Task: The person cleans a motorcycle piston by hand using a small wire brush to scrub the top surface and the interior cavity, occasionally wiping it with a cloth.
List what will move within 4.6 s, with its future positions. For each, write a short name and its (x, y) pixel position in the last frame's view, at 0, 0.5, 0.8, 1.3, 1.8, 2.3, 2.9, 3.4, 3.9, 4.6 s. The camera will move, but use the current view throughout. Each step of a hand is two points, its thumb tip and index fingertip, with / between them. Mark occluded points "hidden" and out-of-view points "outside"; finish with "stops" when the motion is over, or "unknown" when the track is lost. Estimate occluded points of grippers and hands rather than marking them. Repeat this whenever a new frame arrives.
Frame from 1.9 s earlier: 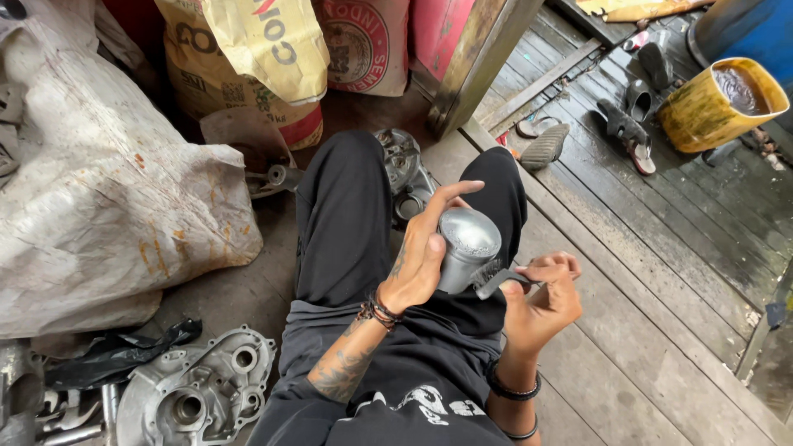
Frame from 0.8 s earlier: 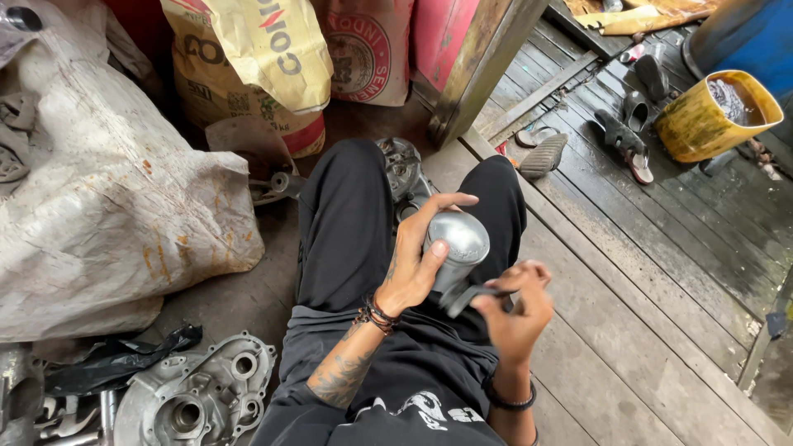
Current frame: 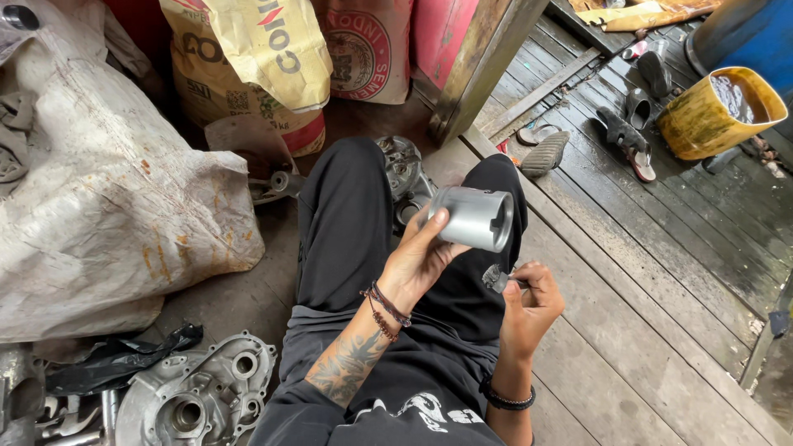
silver motorcycle piston: (472, 218) (474, 225) (479, 237) (464, 235) (460, 241) (459, 245) (457, 238) stops
black-handled wire brush: (506, 281) (515, 266) (544, 264) (515, 257) (503, 270) (495, 279) (485, 278) (479, 278) (471, 286) (494, 265)
left hand: (447, 208)/(460, 189) (456, 211)/(454, 205) (471, 240)/(461, 214) (473, 214)/(474, 183) (460, 246)/(473, 192) (443, 221)/(477, 199) (448, 233)/(465, 189) (463, 239)/(471, 207) (460, 228)/(472, 205) (458, 230)/(466, 206)
right hand: (508, 276)/(510, 281) (514, 264)/(526, 271) (541, 268)/(551, 270) (517, 258)/(531, 262) (498, 267)/(517, 271) (492, 282)/(511, 279) (483, 272)/(499, 279) (475, 280)/(496, 284) (464, 286)/(491, 293) (493, 263)/(504, 273)

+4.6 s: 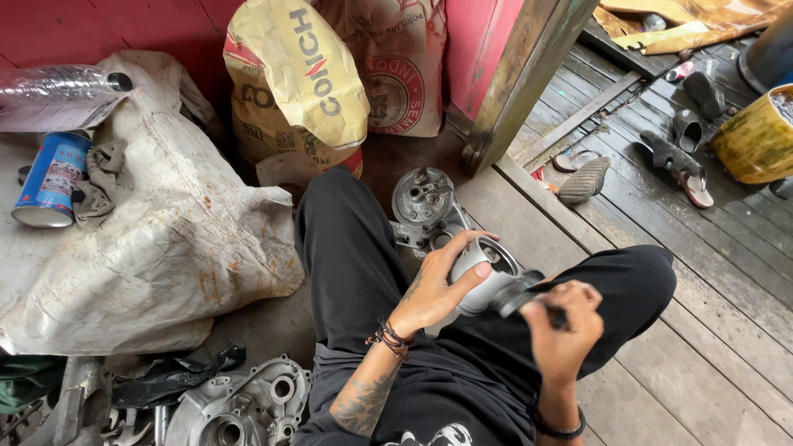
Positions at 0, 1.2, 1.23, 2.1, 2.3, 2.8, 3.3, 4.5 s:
silver motorcycle piston: (483, 275) (477, 290) (476, 289) (457, 306) (450, 320) (448, 352) (449, 352) (443, 349)
black-handled wire brush: (528, 299) (512, 323) (520, 312) (507, 325) (484, 344) (487, 375) (482, 384) (493, 360)
left hand: (488, 264)/(496, 240) (476, 268)/(494, 252) (477, 269)/(494, 253) (472, 301)/(470, 258) (448, 302)/(450, 284) (439, 320)/(469, 327) (443, 318)/(473, 333) (425, 326)/(465, 324)
right hand: (526, 297)/(539, 307) (508, 326)/(527, 321) (515, 317)/(533, 316) (503, 325)/(522, 326) (473, 343)/(497, 339) (472, 378)/(495, 369) (474, 387)/(497, 380) (470, 391)/(491, 378)

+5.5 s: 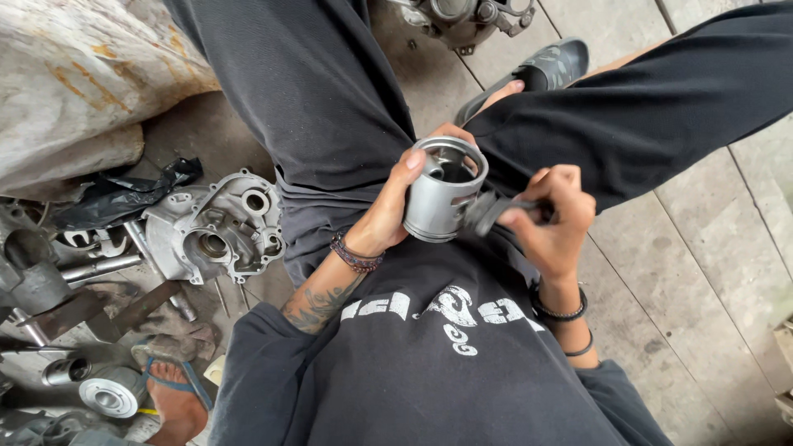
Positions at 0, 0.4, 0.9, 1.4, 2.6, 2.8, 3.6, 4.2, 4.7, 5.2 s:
silver motorcycle piston: (445, 190) (447, 192) (447, 194) (463, 194) (484, 235) (486, 232) (491, 237) (492, 219) (504, 238) (493, 233)
black-handled wire brush: (508, 208) (490, 234) (494, 235) (511, 232) (669, 311) (596, 283) (626, 331) (625, 276) (621, 313) (586, 287)
left hand: (419, 155)/(479, 150) (422, 150)/(484, 150) (424, 170)/(482, 154) (454, 228)/(474, 140) (506, 284)/(514, 205) (512, 273)/(519, 213) (502, 277)/(524, 213) (510, 252)/(520, 193) (526, 278)/(541, 212) (521, 265)/(527, 201)
right hand: (498, 220)/(524, 206) (478, 243)/(505, 238) (485, 239)/(506, 242) (507, 240)/(526, 238) (632, 315)/(583, 266) (529, 269)/(511, 240) (546, 295)/(516, 264) (549, 256)/(514, 230) (554, 288)/(521, 268) (522, 262)/(493, 243)

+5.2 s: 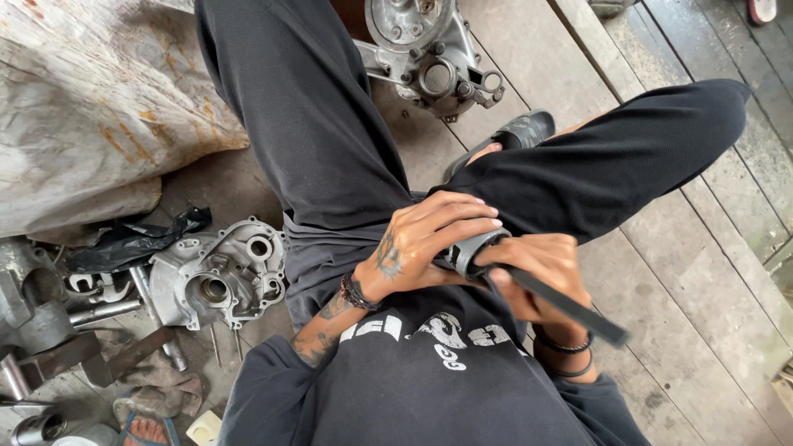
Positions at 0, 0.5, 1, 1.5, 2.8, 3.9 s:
silver motorcycle piston: (472, 253) (475, 253) (473, 251) (468, 244) (475, 247) (467, 232)
black-handled wire brush: (551, 296) (564, 297) (602, 277) (586, 270) (599, 290) (577, 279)
left hand: (497, 280)/(497, 226) (500, 284)/(499, 226) (486, 274)/(490, 223) (487, 266)/(484, 216) (499, 274)/(495, 217) (488, 275)/(482, 197)
right hand: (496, 275)/(474, 265) (497, 273)/(482, 258) (545, 266)/(505, 258) (530, 255)/(493, 247) (544, 276)/(513, 260) (531, 266)/(553, 257)

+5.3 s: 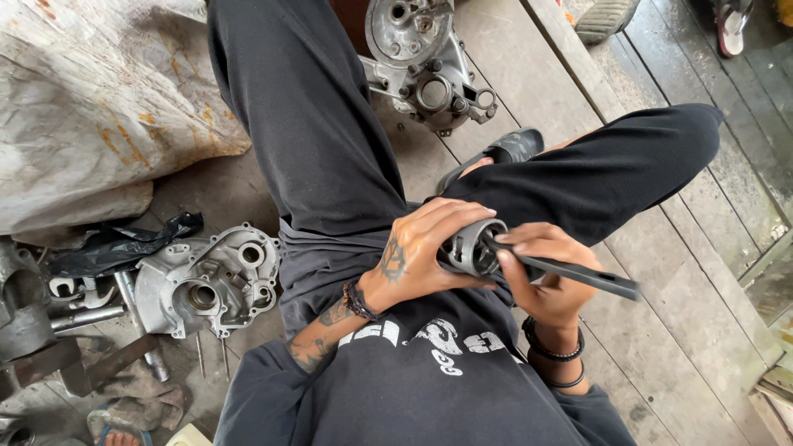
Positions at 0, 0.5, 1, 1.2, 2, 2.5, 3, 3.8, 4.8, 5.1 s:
silver motorcycle piston: (473, 247) (477, 251) (467, 246) (465, 243) (467, 273) (460, 255) (481, 268) (503, 233) (500, 230) (511, 235)
black-handled wire brush: (560, 269) (570, 276) (557, 290) (548, 287) (596, 299) (651, 316) (614, 309) (631, 329) (616, 347) (631, 299)
left hand: (499, 280)/(492, 216) (505, 281)/(495, 222) (491, 285)/(485, 214) (488, 289)/(486, 211) (469, 324)/(498, 257) (472, 310)/(496, 236) (507, 309)/(515, 237) (499, 226)/(534, 200) (526, 216)/(543, 221) (523, 239)/(547, 223)
right hand: (497, 248)/(515, 252) (500, 248)/(531, 256) (491, 260)/(505, 264) (484, 262)/(496, 272) (540, 293)/(552, 281) (618, 309)/(631, 298) (570, 297)/(581, 288) (607, 309)/(631, 305) (570, 326)/(586, 312) (596, 282)/(586, 277)

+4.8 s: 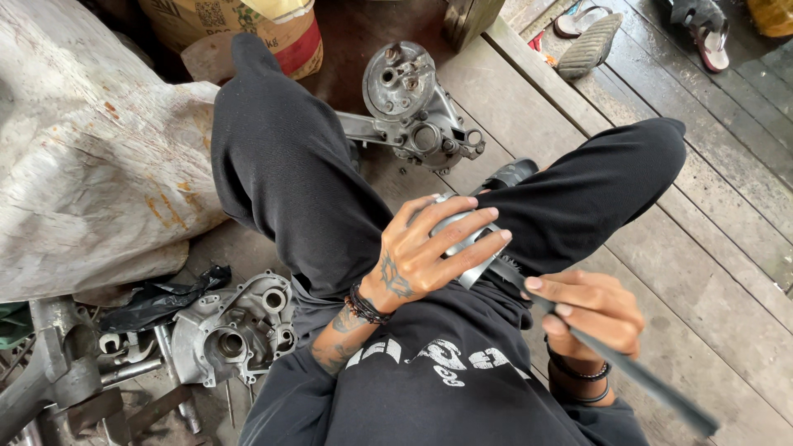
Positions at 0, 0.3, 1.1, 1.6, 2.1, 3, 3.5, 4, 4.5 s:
silver motorcycle piston: (471, 244) (481, 248) (454, 234) (463, 247) (475, 253) (461, 192) (443, 174) (440, 186) (442, 190)
black-handled wire brush: (595, 343) (607, 299) (608, 247) (617, 266) (563, 304) (676, 137) (497, 208) (462, 224) (487, 211)
left hand: (492, 230)/(505, 232) (490, 250)/(511, 234) (488, 268)/(474, 197) (497, 284)/(484, 215) (503, 279)/(493, 213) (483, 196)/(484, 163) (427, 151)/(461, 163) (416, 152)/(470, 155) (423, 162)/(471, 162)
right hand: (549, 327)/(566, 314) (571, 285)/(567, 284) (626, 230)/(612, 236) (612, 267)/(603, 253) (508, 285)/(504, 279) (682, 127)/(688, 137) (487, 221)/(503, 224) (479, 236)/(470, 235) (499, 220)/(494, 219)

